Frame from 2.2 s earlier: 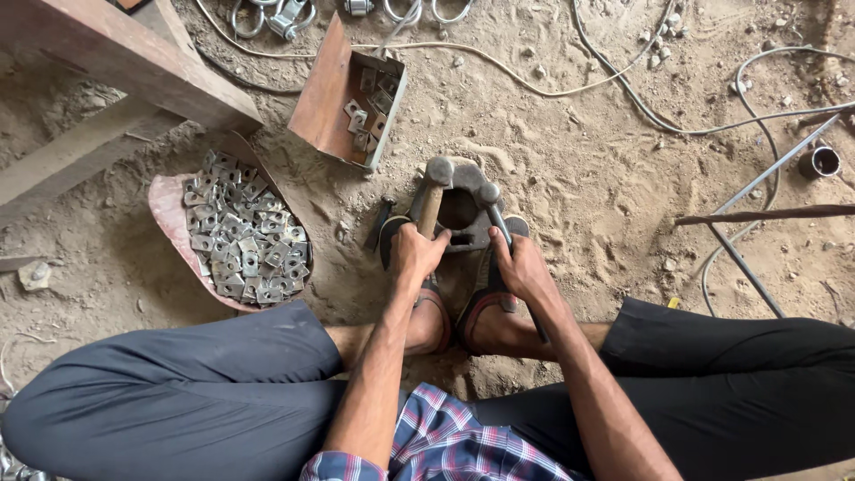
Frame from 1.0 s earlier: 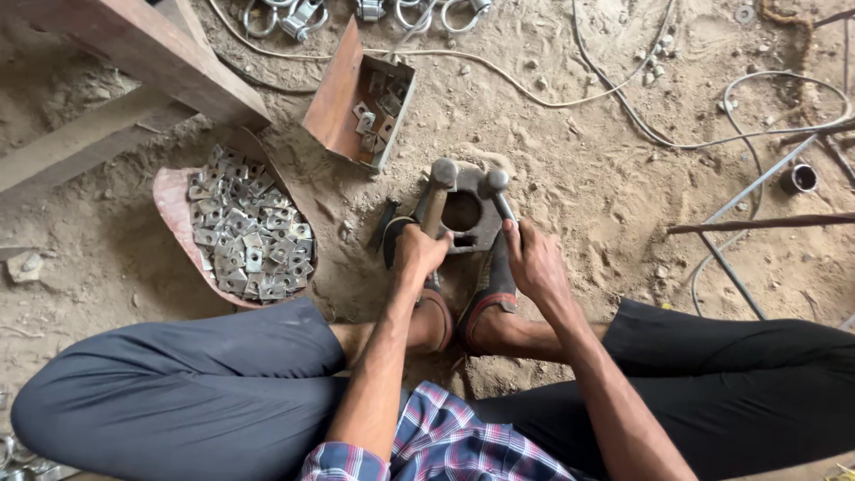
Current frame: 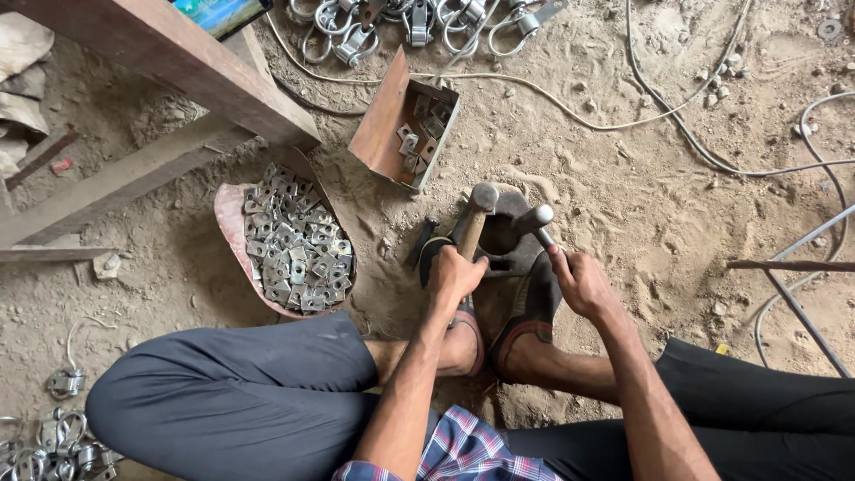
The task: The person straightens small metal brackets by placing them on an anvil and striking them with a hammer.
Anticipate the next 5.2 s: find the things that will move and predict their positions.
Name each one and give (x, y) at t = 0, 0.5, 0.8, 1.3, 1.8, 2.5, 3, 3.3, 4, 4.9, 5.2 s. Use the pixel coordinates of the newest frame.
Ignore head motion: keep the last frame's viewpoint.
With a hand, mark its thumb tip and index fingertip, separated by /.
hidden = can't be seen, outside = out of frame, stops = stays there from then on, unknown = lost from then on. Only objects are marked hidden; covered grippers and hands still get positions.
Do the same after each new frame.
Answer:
metal-handled ball-peen hammer: (541, 231) (525, 247) (520, 245) stops
right hand: (552, 250)/(565, 286) (542, 262)/(554, 293) (530, 265)/(564, 290) (538, 257)/(556, 287) stops

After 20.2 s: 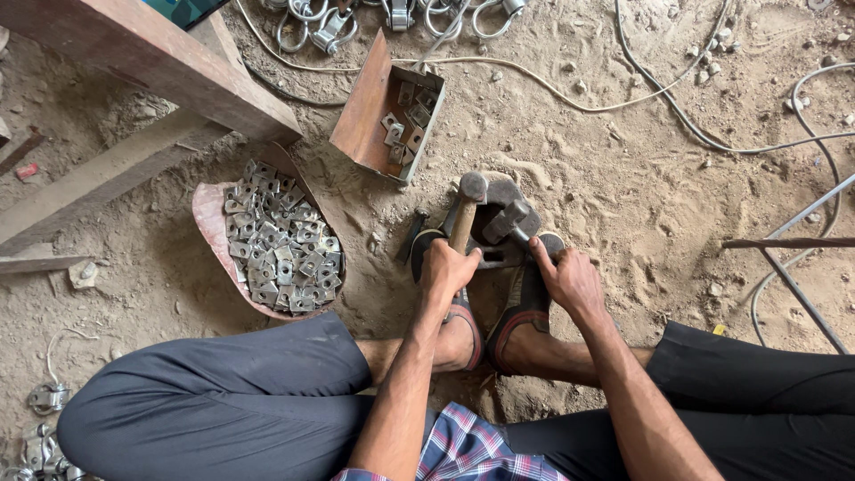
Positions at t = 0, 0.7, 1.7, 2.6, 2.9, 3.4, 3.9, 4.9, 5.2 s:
metal-handled ball-peen hammer: (514, 230) (515, 230) (515, 230) (514, 231) (523, 220) (504, 190) (495, 208) (501, 214) (503, 215)
right hand: (534, 245)/(551, 277) (534, 244)/(551, 278) (535, 245)/(552, 276) (535, 248)/(552, 284) (543, 245)/(545, 284) (519, 224)/(538, 246) (499, 236)/(515, 237) (499, 236)/(510, 240) (502, 234)/(513, 228)

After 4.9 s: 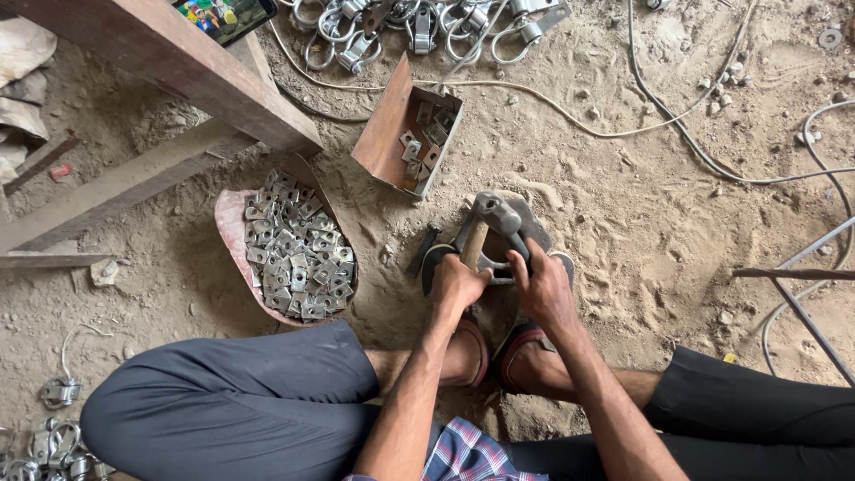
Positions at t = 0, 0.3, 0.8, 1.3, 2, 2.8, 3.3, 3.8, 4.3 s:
metal-handled ball-peen hammer: (513, 232) (514, 233) (517, 235) (516, 234) (517, 235) (523, 222) (515, 210) (539, 220) (537, 241)
left hand: (491, 272)/(468, 274) (491, 272)/(467, 275) (491, 272)/(464, 273) (491, 272)/(465, 274) (486, 261)/(461, 268) stops
right hand: (510, 254)/(520, 258) (513, 252)/(523, 246) (514, 251)/(522, 251) (514, 251)/(523, 247) (515, 252)/(526, 244) (529, 246)/(533, 262) (521, 240)/(525, 255) (546, 249)/(554, 280) (545, 268)/(551, 295)

